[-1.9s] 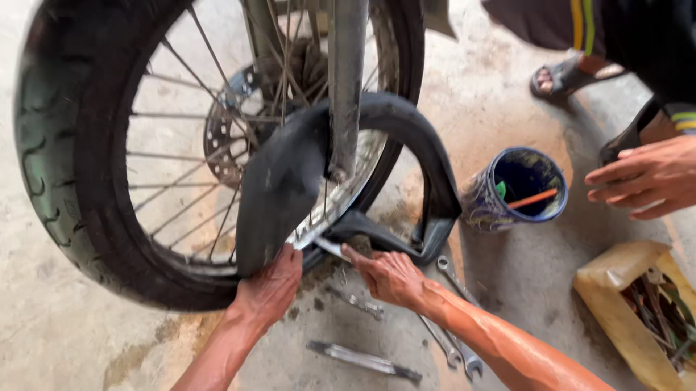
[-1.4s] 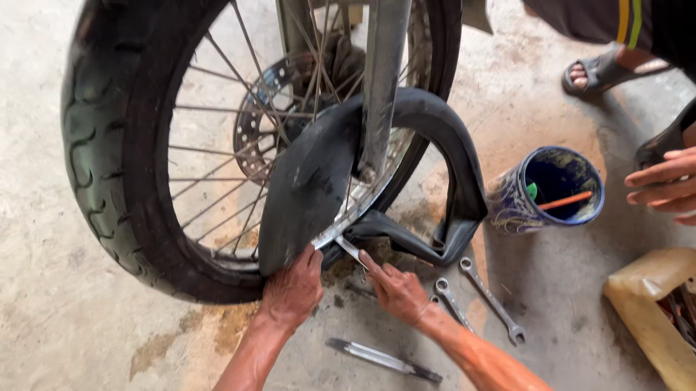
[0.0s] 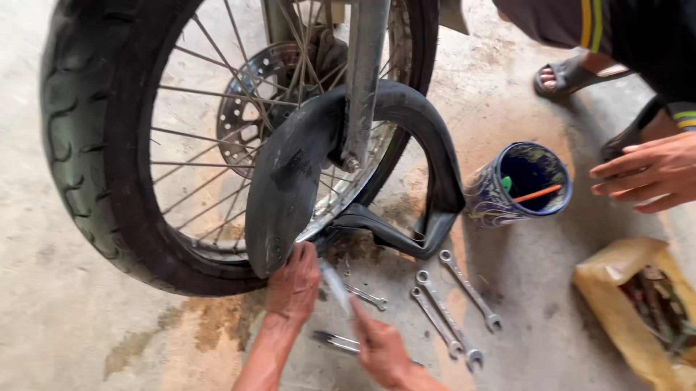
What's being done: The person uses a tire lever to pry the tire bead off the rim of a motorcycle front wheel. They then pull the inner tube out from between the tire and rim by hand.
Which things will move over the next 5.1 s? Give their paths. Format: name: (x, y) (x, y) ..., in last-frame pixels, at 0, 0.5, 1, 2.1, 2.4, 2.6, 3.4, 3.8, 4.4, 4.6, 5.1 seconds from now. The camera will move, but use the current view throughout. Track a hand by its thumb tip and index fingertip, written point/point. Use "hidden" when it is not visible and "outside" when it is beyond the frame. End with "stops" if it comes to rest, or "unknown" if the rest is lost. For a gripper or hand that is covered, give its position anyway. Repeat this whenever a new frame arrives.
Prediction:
flat steel tire lever: (336, 288) (342, 257) (331, 253) (343, 233) (347, 236) (338, 243) (412, 270) (399, 352) stops
left hand: (307, 273)/(305, 254) (309, 272)/(308, 247) (312, 266)/(312, 249) (312, 263)/(310, 247) (320, 260)/(315, 239) (320, 261)/(314, 245) (318, 268)/(315, 250) (313, 269)/(310, 249) (310, 265)/(305, 241) (310, 261)/(306, 247) (311, 258)/(306, 246)
right hand: (352, 322)/(350, 294) (358, 288)/(352, 260) (339, 297)/(342, 264) (372, 252)/(355, 234) (377, 270)/(357, 237) (363, 272)/(350, 242) (412, 282)/(418, 285) (339, 265)/(323, 233) (322, 275)/(323, 245) (323, 276)/(319, 240) (331, 271)/(318, 234)

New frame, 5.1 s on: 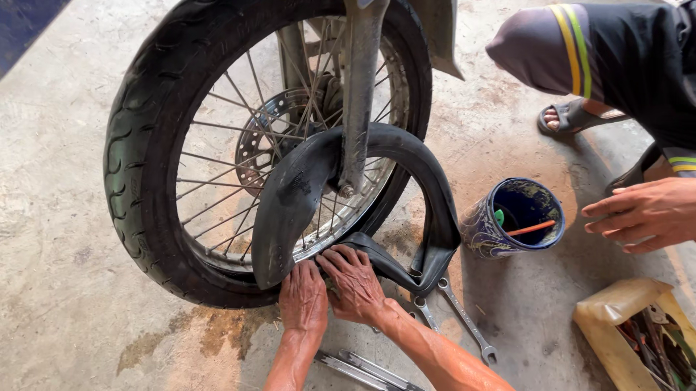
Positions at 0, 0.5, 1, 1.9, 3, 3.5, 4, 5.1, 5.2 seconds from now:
left hand: (314, 279)/(310, 267) (314, 286)/(313, 274) (314, 284)/(314, 270) (319, 297)/(321, 282) (304, 297)/(312, 282) (305, 296)/(310, 275) (275, 281)/(278, 270) (264, 314)/(262, 291) (261, 313)/(264, 281)
right hand: (331, 294)/(321, 256) (326, 293)/(325, 274) (344, 279)/(320, 255) (358, 237)/(351, 235) (336, 243)/(339, 241) (376, 218)/(372, 208) (329, 261)/(310, 241) (290, 276)/(278, 254) (285, 279)/(278, 254)

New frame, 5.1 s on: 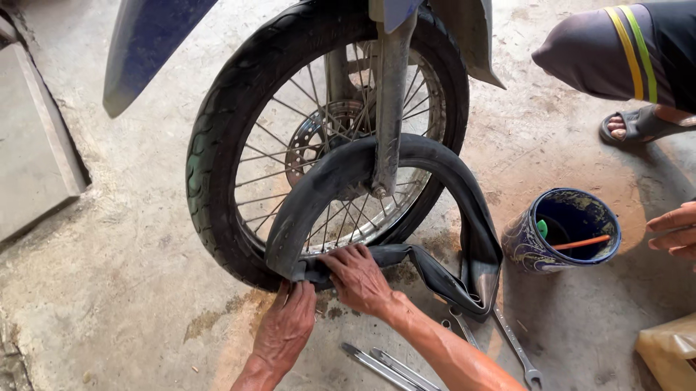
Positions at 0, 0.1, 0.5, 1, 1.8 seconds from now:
left hand: (306, 310)/(306, 289) (303, 309)/(308, 280) (316, 295)/(321, 279) (333, 305)/(335, 288) (344, 288)/(345, 264)
right hand: (331, 277)/(321, 255) (326, 279)/(322, 255) (328, 268)/(327, 253) (332, 248)/(337, 246) (360, 285)/(357, 251)

